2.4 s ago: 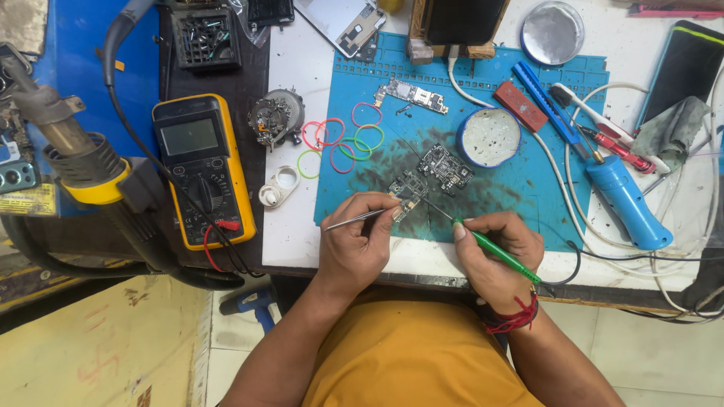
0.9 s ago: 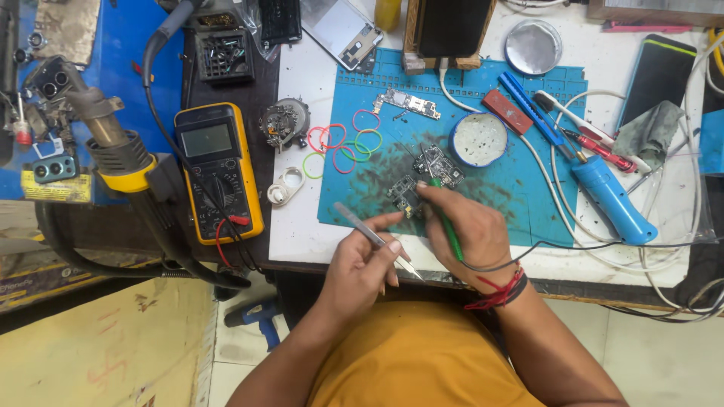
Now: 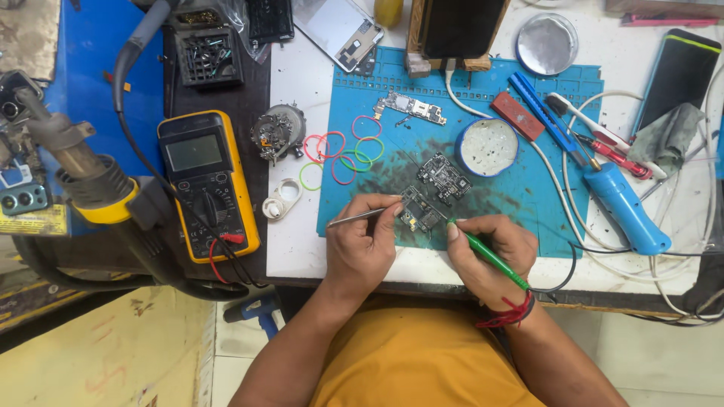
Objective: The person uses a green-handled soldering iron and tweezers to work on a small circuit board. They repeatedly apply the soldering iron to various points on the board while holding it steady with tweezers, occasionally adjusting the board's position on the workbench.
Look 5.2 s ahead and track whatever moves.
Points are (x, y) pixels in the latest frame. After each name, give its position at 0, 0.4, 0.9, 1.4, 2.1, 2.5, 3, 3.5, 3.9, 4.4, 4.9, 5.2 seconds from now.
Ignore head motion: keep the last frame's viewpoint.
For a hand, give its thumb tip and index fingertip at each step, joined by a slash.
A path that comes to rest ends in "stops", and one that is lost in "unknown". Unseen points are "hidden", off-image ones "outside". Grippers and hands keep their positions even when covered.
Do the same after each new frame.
green-handled soldering iron: (483, 251) (482, 251) (481, 252) (483, 250) (480, 249) (478, 248) (456, 247) (436, 256) (435, 237) (444, 219) (490, 235) (487, 238)
metal tweezers: (363, 215) (362, 216) (362, 216) (362, 216) (362, 215) (360, 215) (359, 214) (341, 207) (320, 213) (335, 206) (358, 205) (359, 203)
small dark green circuit board: (420, 210) (418, 209) (418, 209) (418, 211) (418, 209) (417, 208) (410, 212) (396, 215) (386, 221) (390, 198) (398, 196) (399, 194)
left hand: (397, 203)/(392, 199) (397, 204)/(390, 201) (397, 205)/(390, 201) (396, 206)/(390, 201) (396, 205)/(390, 201) (396, 204)/(389, 200) (391, 204)/(387, 201) (377, 199)/(375, 195) (346, 207)/(340, 198) (367, 201)/(364, 191) (389, 196)/(388, 191) (390, 196)/(387, 191)
right hand: (452, 226)/(463, 226) (451, 225)/(462, 225) (449, 226)/(460, 226) (453, 226)/(463, 224) (450, 222)/(460, 221) (449, 222)/(458, 218) (441, 232)/(437, 216) (419, 244)/(415, 226) (401, 245)/(408, 194) (419, 216)/(432, 175) (466, 221)/(473, 216) (459, 223)/(467, 219)

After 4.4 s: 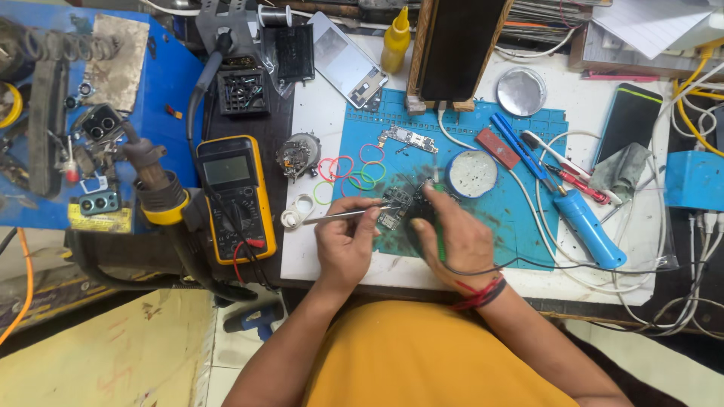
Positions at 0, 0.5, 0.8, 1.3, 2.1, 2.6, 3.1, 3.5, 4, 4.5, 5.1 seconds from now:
green-handled soldering iron: (439, 226) (478, 242) (475, 244) (474, 243) (477, 241) (476, 242) (475, 240) (479, 237) (480, 246) (472, 243) (470, 242)
metal tweezers: (350, 214) (368, 213) stops
left hand: (376, 210)/(373, 202) (394, 207)/(393, 203) (395, 207)/(392, 203) (396, 205)/(394, 202) (396, 205)/(394, 203) (395, 204)/(393, 203) stops
right hand: (419, 224)/(430, 190) (458, 230)/(464, 226) (452, 232)/(459, 228) (450, 230)/(457, 228) (453, 227)/(460, 225) (452, 229)/(457, 226) (452, 226)/(459, 224) (460, 225)/(461, 221) (454, 231)/(464, 228) (445, 228)/(455, 228) (445, 227)/(452, 227)

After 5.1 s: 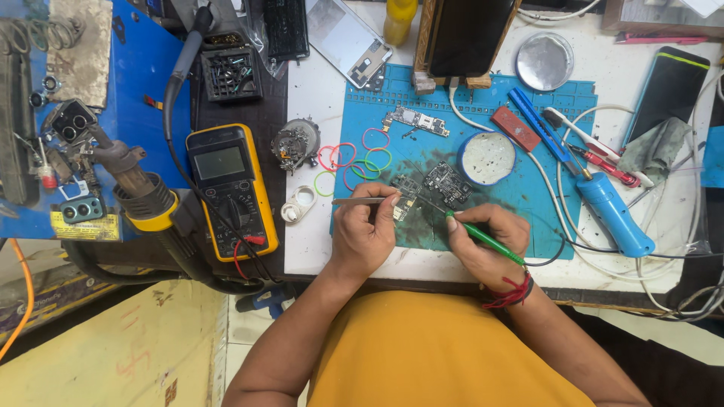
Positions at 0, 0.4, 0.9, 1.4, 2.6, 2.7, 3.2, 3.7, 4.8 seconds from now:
green-handled soldering iron: (480, 234) (487, 234) (450, 232) (474, 227) (477, 242) stops
metal tweezers: (366, 200) (364, 200) (380, 243) (353, 205) (367, 200) stops
small dark green circuit board: (404, 197) (407, 199) (408, 209) (415, 209) stops
left hand: (393, 194)/(391, 192) (395, 197)/(393, 196) (395, 248)/(397, 222) (384, 204)/(384, 196) (397, 192)/(393, 191) stops
right hand: (452, 218)/(460, 218) (461, 216)/(467, 211) (438, 224)/(428, 205) (458, 214)/(463, 192) (449, 221)/(458, 221) (448, 221)/(458, 222) (452, 220)/(459, 221) stops

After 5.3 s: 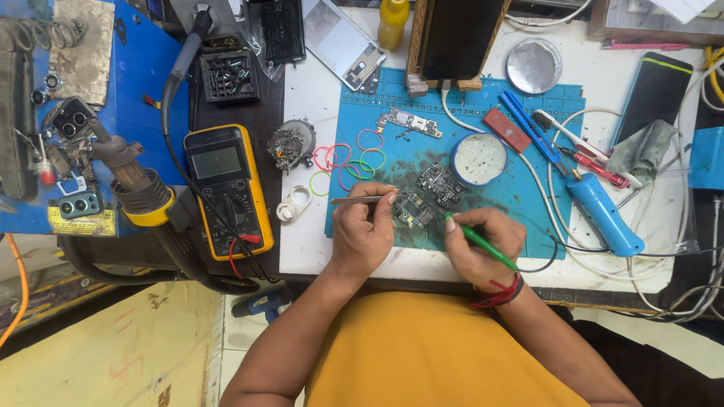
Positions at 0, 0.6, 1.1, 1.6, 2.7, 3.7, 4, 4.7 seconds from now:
green-handled soldering iron: (476, 239) (476, 244) (475, 244) (474, 243) (476, 243) (449, 240) (482, 236) (479, 233)
metal tweezers: (364, 199) (365, 202) (365, 201) (365, 202) (365, 201) (342, 200) (363, 203) (366, 201)
left hand: (393, 193)/(389, 192) (393, 196)/(389, 195) (393, 196)/(390, 196) (393, 195)/(389, 194) (392, 195)/(388, 194) (369, 194)/(362, 186) (392, 198)/(388, 195) (395, 194)/(391, 191)
right hand: (451, 218)/(459, 221) (449, 225)/(457, 227) (448, 225)/(457, 228) (448, 224)/(456, 227) (449, 222)/(457, 226) (426, 233)/(429, 206) (458, 222)/(466, 214) (449, 217)/(458, 216)

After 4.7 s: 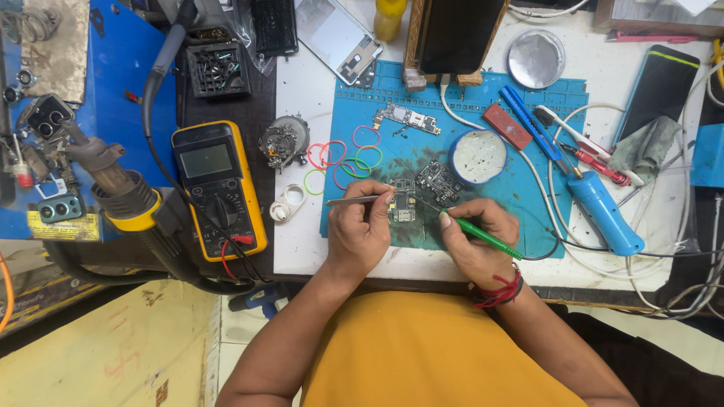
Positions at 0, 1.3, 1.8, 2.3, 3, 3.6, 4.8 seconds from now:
green-handled soldering iron: (476, 232) (476, 233) (476, 232) (476, 232) (495, 220) (550, 205) (541, 204)
metal tweezers: (360, 199) (359, 198) (359, 198) (359, 197) (355, 197) (420, 190) (415, 175)
left hand: (389, 192)/(385, 189) (387, 191)/(383, 190) (388, 190)/(383, 188) (388, 190)/(383, 188) (386, 194)/(382, 188) (450, 181)/(451, 167) (445, 166)/(446, 157)
right hand: (446, 215)/(455, 214) (443, 216)/(453, 215) (444, 216)/(452, 217) (443, 216)/(452, 217) (467, 208)/(473, 199) (533, 192)/(533, 183) (520, 190)/(522, 182)

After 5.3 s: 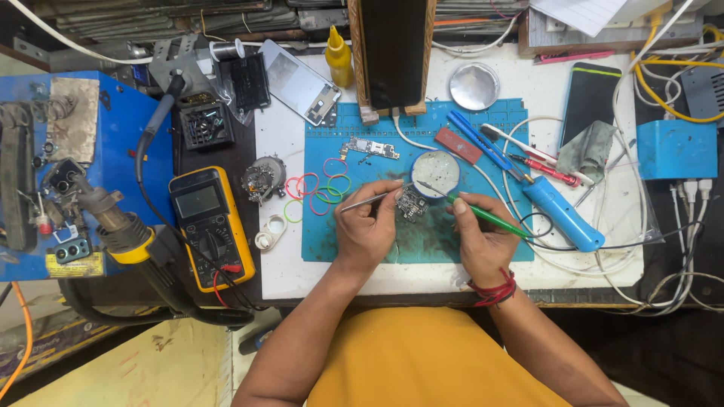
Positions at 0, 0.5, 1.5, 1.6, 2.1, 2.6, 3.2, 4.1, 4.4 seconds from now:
green-handled soldering iron: (486, 216) (484, 218) (409, 227) (422, 242) (437, 253) (437, 254) (436, 253) (437, 245) (436, 251)
metal tweezers: (370, 200) (356, 203) (320, 241) stops
left hand: (398, 190)/(396, 181) (385, 195)/(387, 187) (347, 231)/(345, 224) stops
right hand: (459, 204)/(462, 196) (461, 206)/(464, 197) (398, 231)/(406, 201) (412, 236)/(412, 220) (416, 243)/(422, 242) (416, 241)/(421, 242) (415, 241)/(421, 240) (421, 234)/(424, 226) (418, 240)/(419, 227)

